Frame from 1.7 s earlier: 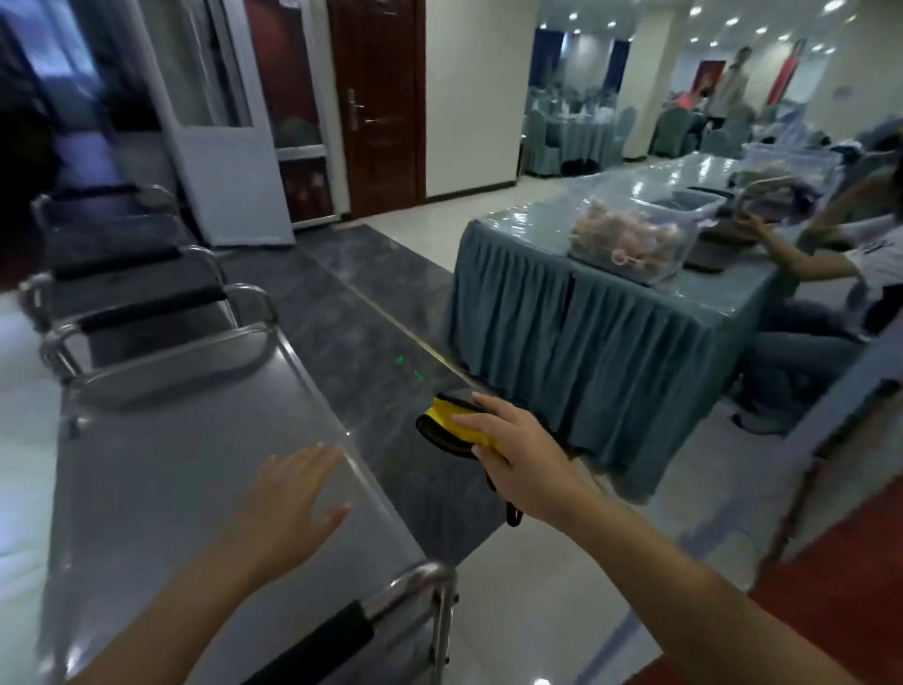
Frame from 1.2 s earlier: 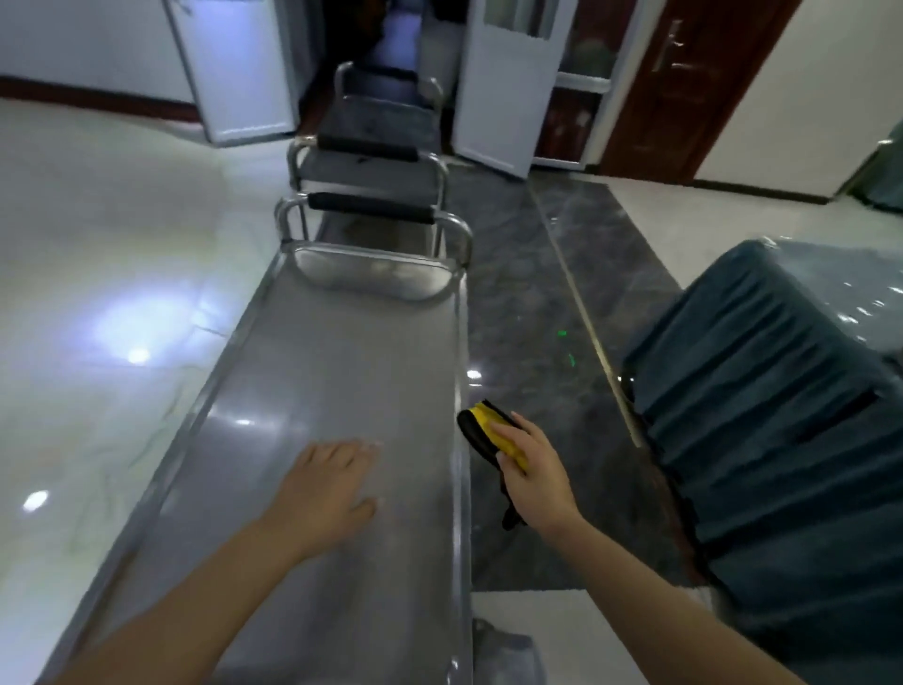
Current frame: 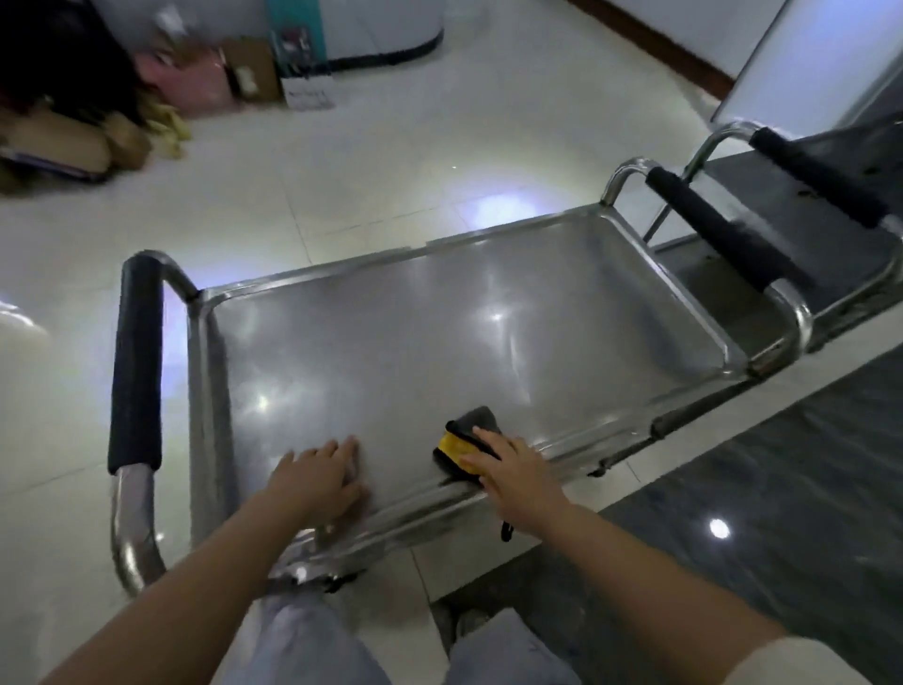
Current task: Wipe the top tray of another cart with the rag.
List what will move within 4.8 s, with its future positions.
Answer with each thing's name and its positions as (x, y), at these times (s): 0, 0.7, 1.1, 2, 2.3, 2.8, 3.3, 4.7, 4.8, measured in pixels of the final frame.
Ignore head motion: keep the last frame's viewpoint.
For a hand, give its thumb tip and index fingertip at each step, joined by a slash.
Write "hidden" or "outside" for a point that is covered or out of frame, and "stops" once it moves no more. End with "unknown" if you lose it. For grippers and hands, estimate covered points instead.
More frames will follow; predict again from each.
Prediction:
yellow and dark gray rag: (467, 443) (508, 532) (489, 554) (447, 556) (448, 544) (465, 499) (470, 464) (387, 479) (411, 448)
left hand: (367, 480)/(354, 432) (409, 623)/(391, 575) (408, 639)/(379, 605) (416, 558)/(397, 541) (408, 559)/(391, 545) (407, 549)/(381, 534) (417, 547)/(381, 533) (404, 540)/(356, 523) (404, 541)/(357, 523)
right hand: (483, 475)/(461, 448) (536, 555)/(509, 529) (514, 575)/(488, 561) (464, 561)/(450, 563) (468, 552)/(453, 559) (476, 508)/(462, 499) (463, 475)/(460, 456) (398, 489)/(384, 476) (416, 461)/(408, 444)

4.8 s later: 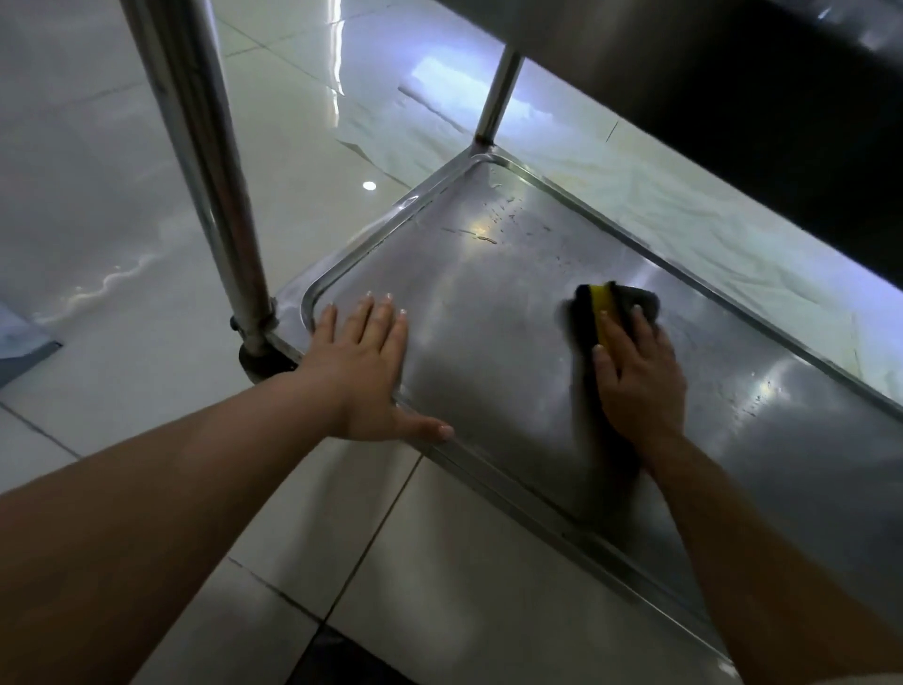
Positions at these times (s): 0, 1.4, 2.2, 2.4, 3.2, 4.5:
yellow and dark gray rag: (611, 319) (561, 253) (714, 364) (653, 401) (724, 446) (893, 466)
left hand: (447, 424)/(404, 302) (461, 452)/(413, 321) (475, 442)/(450, 330) (502, 452)/(462, 346) (603, 517)/(570, 417) (720, 548)/(684, 476)
right hand: (600, 348)/(608, 312) (541, 271)/(547, 236) (677, 371)/(704, 344) (609, 432)/(631, 380) (674, 463)/(696, 417) (848, 472)/(855, 448)

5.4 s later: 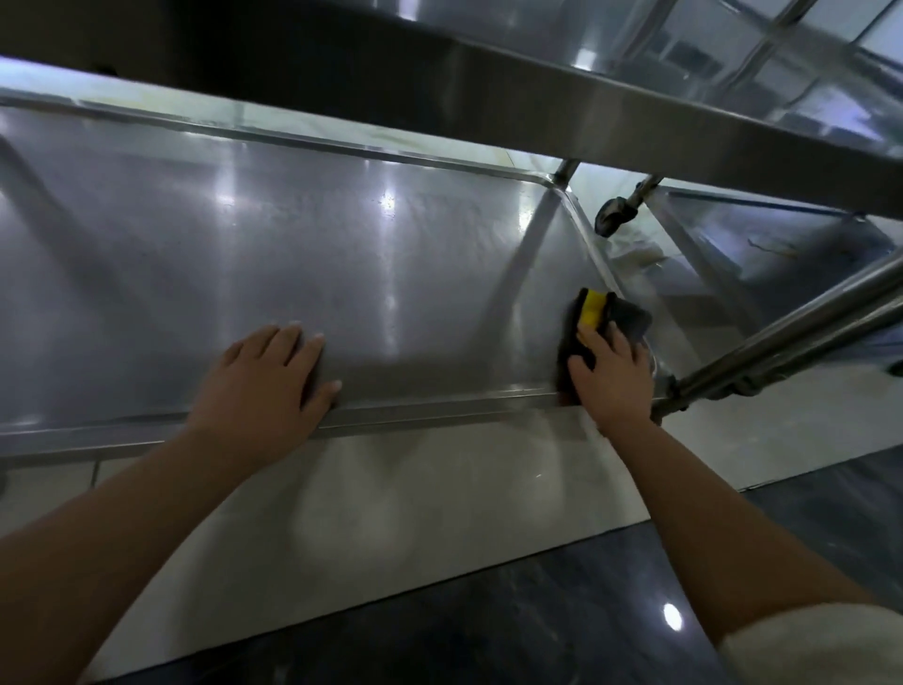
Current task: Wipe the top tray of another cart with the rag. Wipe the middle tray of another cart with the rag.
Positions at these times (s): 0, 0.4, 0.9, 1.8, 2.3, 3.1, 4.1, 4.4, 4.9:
yellow and dark gray rag: (604, 326) (430, 338) (111, 494) hidden hidden hidden outside outside outside
left hand: (337, 375)/(312, 341) (293, 394)/(280, 348) outside unknown
right hand: (578, 355)/(587, 324) (417, 385)/(402, 341) (197, 585)/(86, 510) unknown

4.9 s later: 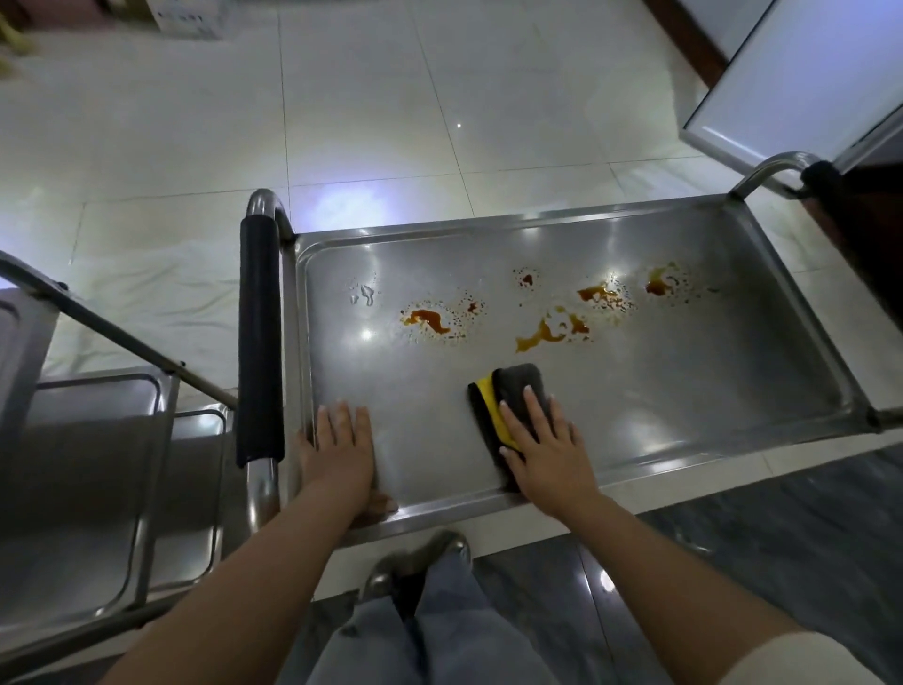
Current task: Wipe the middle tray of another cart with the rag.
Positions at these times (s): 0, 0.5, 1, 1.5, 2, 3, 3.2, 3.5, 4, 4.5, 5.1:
yellow and dark gray rag: (509, 411) (406, 377) (570, 409) (576, 346) (673, 337) (702, 342) (697, 342) (779, 305) (663, 321) (674, 321) (489, 360)
left hand: (395, 499)/(356, 401) (392, 494)/(351, 393) (415, 477)/(403, 386) (549, 427)/(478, 348) (583, 423)/(495, 347) (644, 405)/(561, 348) (661, 405)/(567, 345) (672, 395)/(572, 338) (679, 390)/(584, 334) (556, 415)/(468, 369) (461, 439)/(373, 385)
right hand: (503, 445)/(506, 400) (395, 411)/(388, 373) (534, 426)/(551, 388) (572, 378)/(559, 345) (644, 355)/(651, 322) (670, 362)/(678, 328) (711, 378)/(687, 352) (770, 329)/(763, 299) (667, 358)/(649, 326) (641, 341)/(655, 312) (510, 403)/(484, 372)

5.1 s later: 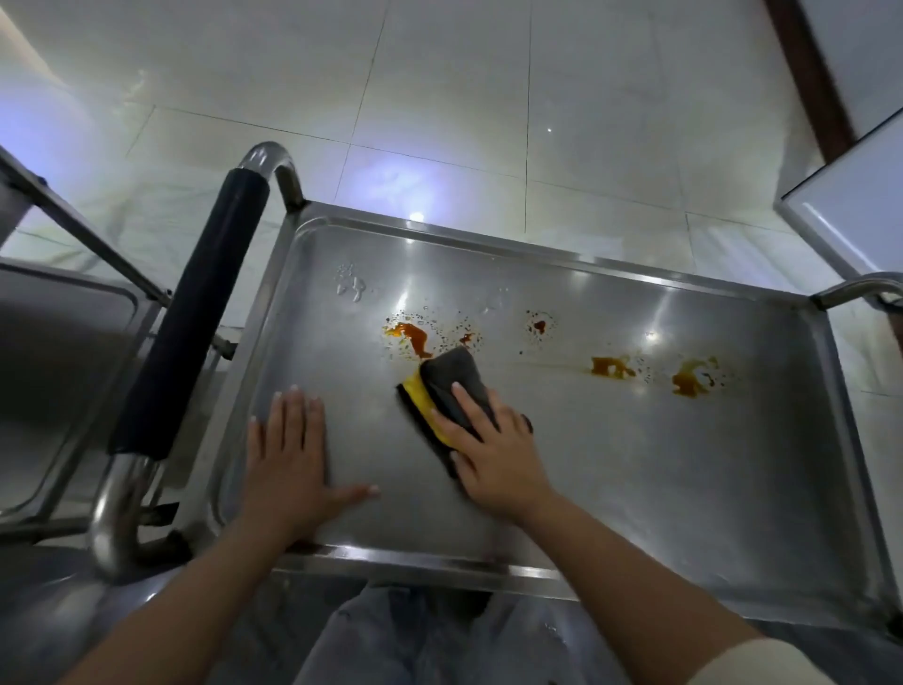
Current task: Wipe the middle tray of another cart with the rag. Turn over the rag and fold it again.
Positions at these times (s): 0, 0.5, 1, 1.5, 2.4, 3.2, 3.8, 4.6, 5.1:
yellow and dark gray rag: (450, 400) (382, 371) (465, 388) (581, 415) (768, 501) outside outside outside outside
left hand: (380, 483)/(310, 388) (368, 484)/(292, 392) (387, 488)/(320, 383) (480, 493)/(419, 386) (673, 548)/(628, 476) outside outside outside outside
right hand: (457, 456)/(441, 411) (366, 422)/(361, 373) (465, 436)/(455, 399) (533, 434)/(558, 397) (780, 544)/(761, 491) outside outside outside outside

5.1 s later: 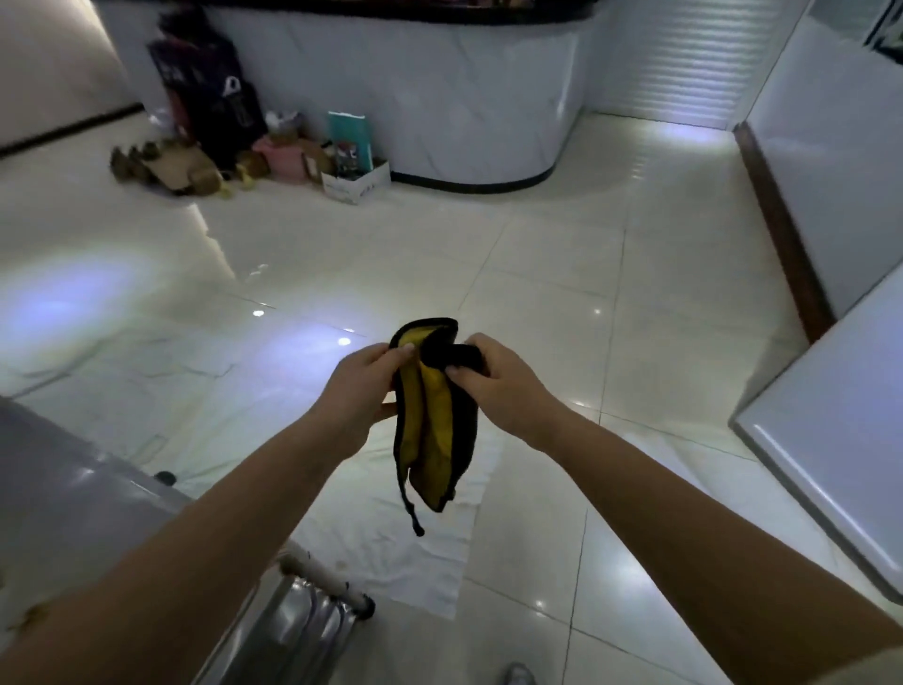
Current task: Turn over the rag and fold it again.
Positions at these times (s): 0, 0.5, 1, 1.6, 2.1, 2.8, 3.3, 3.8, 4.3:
yellow and dark gray rag: (432, 415) (330, 332) (214, 296) (85, 305) (1, 418) (82, 433) (78, 472) (98, 482) (59, 463)
left hand: (410, 346)/(422, 358) (271, 276)/(281, 281) (146, 245)/(155, 249) outside outside (105, 507)/(108, 508) (74, 555)/(80, 556) (156, 530)/(168, 545) (60, 500)/(36, 532)
right hand: (447, 361)/(453, 369) (324, 263)/(327, 256) (249, 276)/(200, 244) (133, 258)/(116, 249) outside (21, 394)/(26, 387) (2, 458)/outside (85, 439)/(34, 472) (33, 454)/outside

